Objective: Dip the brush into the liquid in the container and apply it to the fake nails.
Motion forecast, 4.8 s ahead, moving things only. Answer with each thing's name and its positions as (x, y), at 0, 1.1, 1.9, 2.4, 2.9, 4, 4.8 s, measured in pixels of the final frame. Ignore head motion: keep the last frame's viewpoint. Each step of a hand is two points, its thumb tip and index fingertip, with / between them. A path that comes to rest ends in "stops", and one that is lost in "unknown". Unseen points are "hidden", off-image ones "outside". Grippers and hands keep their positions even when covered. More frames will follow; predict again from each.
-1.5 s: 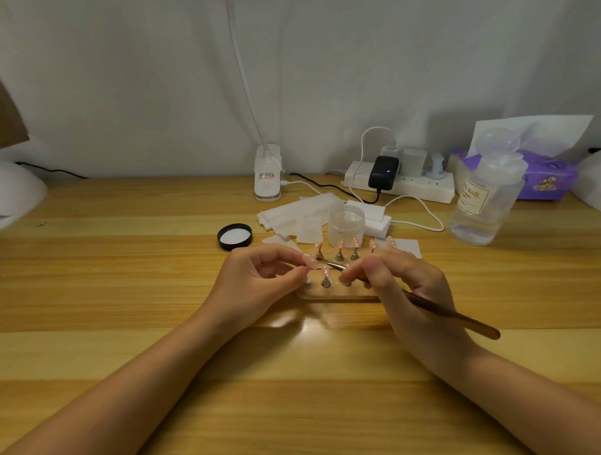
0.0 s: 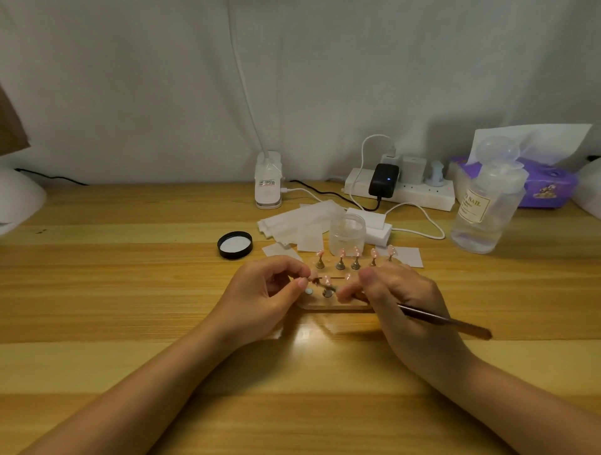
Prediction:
brown-handled nail brush: (402, 309) (403, 309) (426, 300) (406, 290) (360, 296) (372, 305) (370, 191)
pink fake nail on a metal stand: (327, 288) (327, 288) (327, 288) (327, 288) (327, 288) (328, 283) (308, 268)
left hand: (308, 279)/(321, 277) (308, 278)/(318, 275) (314, 276)/(317, 271) (313, 282)/(315, 279) (313, 291)/(314, 257) (330, 289)/(334, 282) (313, 272)/(318, 254)
right hand: (362, 265)/(334, 294) (365, 262)/(335, 291) (423, 259)/(350, 279) (357, 262)/(348, 257) (319, 301)/(317, 266) (317, 297)/(329, 262) (330, 200)/(354, 206)

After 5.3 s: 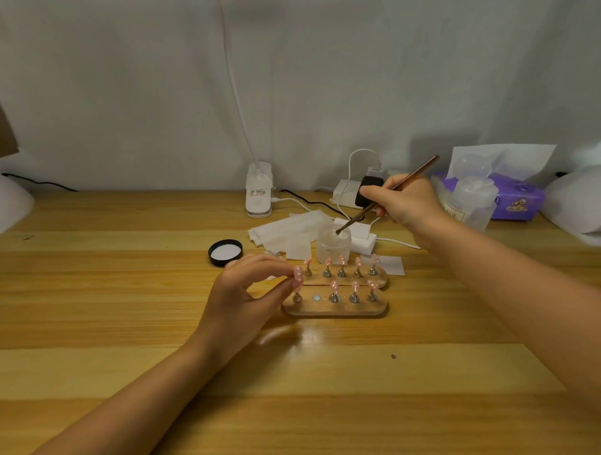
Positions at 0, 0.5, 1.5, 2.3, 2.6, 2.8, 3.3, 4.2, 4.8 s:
brown-handled nail brush: (387, 194) (430, 195) (411, 318) (397, 312) (395, 315) (407, 322) (391, 327) (400, 323) (405, 327)
pink fake nail on a metal stand: (298, 275) (298, 276) (305, 282) stops
right hand: (361, 186)/(370, 197) (397, 178)/(402, 194) (400, 267)/(350, 294) (379, 269)/(338, 289) (381, 271)/(338, 287) (385, 271)/(344, 308) (347, 285)/(337, 294) (381, 275)/(341, 297) (382, 277)/(345, 305)

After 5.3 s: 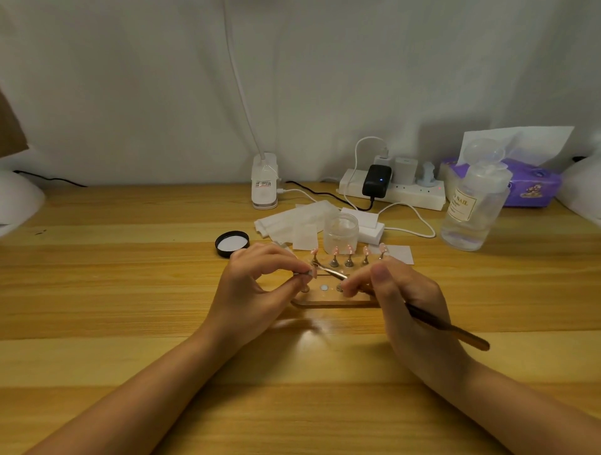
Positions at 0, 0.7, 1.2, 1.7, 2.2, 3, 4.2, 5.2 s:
brown-handled nail brush: (404, 306) (401, 307) (416, 314) (401, 299) (391, 302) (408, 302) (394, 304) (414, 312)
pink fake nail on a metal stand: (312, 272) (311, 272) (308, 269) (308, 259) (306, 259) (306, 259) (308, 263) (311, 265)
left hand: (311, 277)/(316, 260) (313, 276)/(316, 261) (311, 273)/(314, 258) (303, 266)/(310, 247) (297, 263)/(314, 244) (304, 265)/(312, 238) (307, 268)/(319, 256) (311, 271)/(320, 260)
right hand: (382, 260)/(344, 284) (375, 263)/(340, 286) (389, 263)/(350, 293) (362, 267)/(353, 266) (368, 260)/(336, 266) (396, 256)/(345, 271) (378, 261)/(337, 272) (398, 258)/(354, 285)

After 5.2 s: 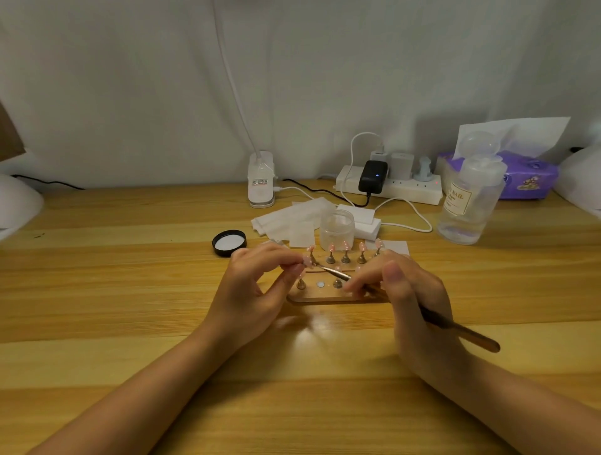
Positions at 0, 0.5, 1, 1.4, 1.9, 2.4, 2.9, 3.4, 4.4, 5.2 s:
brown-handled nail brush: (407, 306) (392, 301) (393, 308) (408, 286) (404, 272) (377, 277) (367, 281) (368, 285) (385, 276) (358, 187)
pink fake nail on a metal stand: (305, 262) (306, 260) (305, 261) (283, 236) (320, 268) (321, 277) stops
pink fake nail on a metal stand: (338, 281) (338, 281) (338, 281) (338, 281) (338, 281) (338, 281) (339, 275) (345, 278) (322, 265) (311, 257)
left hand: (306, 268)/(314, 256) (301, 269)/(311, 255) (300, 270)/(310, 248) (292, 244)/(297, 232) (326, 272)/(317, 219) (326, 280)/(320, 222) (324, 281)/(322, 226) (336, 288)/(331, 242) (328, 274)/(334, 260) (318, 266)/(323, 247)
right hand: (390, 253)/(348, 280) (373, 256)/(336, 277) (368, 259)/(335, 284) (388, 250)/(355, 261) (377, 236)/(357, 241) (336, 280)/(339, 258) (333, 283)/(337, 265) (336, 282)/(336, 267) (344, 261)/(334, 238) (323, 189)/(346, 196)

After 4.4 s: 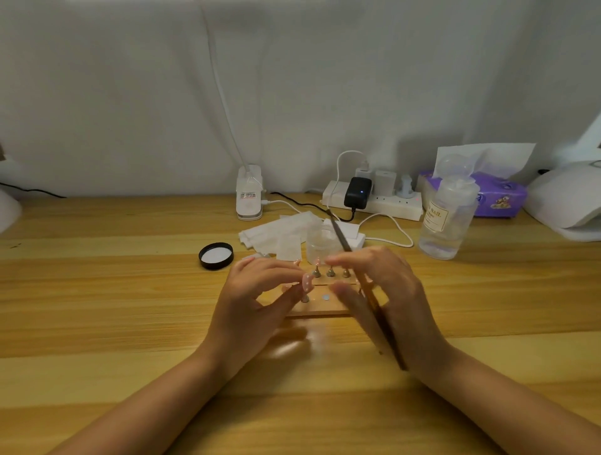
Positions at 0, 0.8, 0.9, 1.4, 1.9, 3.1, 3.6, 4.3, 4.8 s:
brown-handled nail brush: (367, 292) (343, 204) (351, 197) (393, 198) (413, 307) (411, 321) (395, 308) (406, 311) (405, 328)
pink fake nail on a metal stand: (307, 281) (298, 273) (298, 274) (300, 272) (306, 275) (311, 280) (309, 279) (304, 276) (308, 279)
left hand: (313, 289)/(319, 275) (304, 281)/(309, 262) (307, 279)/(309, 261) (303, 280)/(309, 266) (307, 283)/(314, 266) (309, 287)/(316, 272) (311, 285)/(316, 269) (307, 282)/(308, 269) (312, 283)/(310, 268)
right hand: (329, 276)/(320, 254) (310, 205)/(332, 212) (322, 192)/(341, 200) (368, 183)/(379, 196) (374, 264)/(353, 277) (394, 268)/(350, 304) (383, 267)/(342, 289) (386, 267)/(353, 286) (389, 277)/(342, 304)

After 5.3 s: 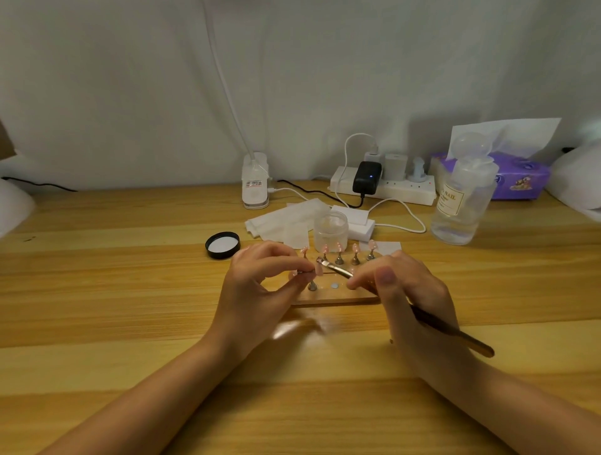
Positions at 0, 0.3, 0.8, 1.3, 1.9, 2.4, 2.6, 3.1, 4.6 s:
brown-handled nail brush: (406, 306) (404, 307) (417, 314) (406, 306) (394, 308) (410, 324) (400, 319) (406, 325) (411, 304)
left hand: (321, 274)/(320, 254) (319, 276)/(323, 259) (323, 274)/(321, 260) (321, 272)/(319, 258) (322, 274)/(321, 261) (318, 277)/(321, 263) (319, 277)/(321, 265) (318, 277)/(322, 264) (320, 281)/(322, 272)
right hand: (386, 260)/(350, 280) (387, 260)/(349, 280) (395, 261)/(354, 288) (386, 264)/(350, 284) (358, 275)/(339, 281) (368, 276)/(350, 297) (362, 277)/(344, 290) (371, 274)/(348, 293) (391, 257)/(356, 285)

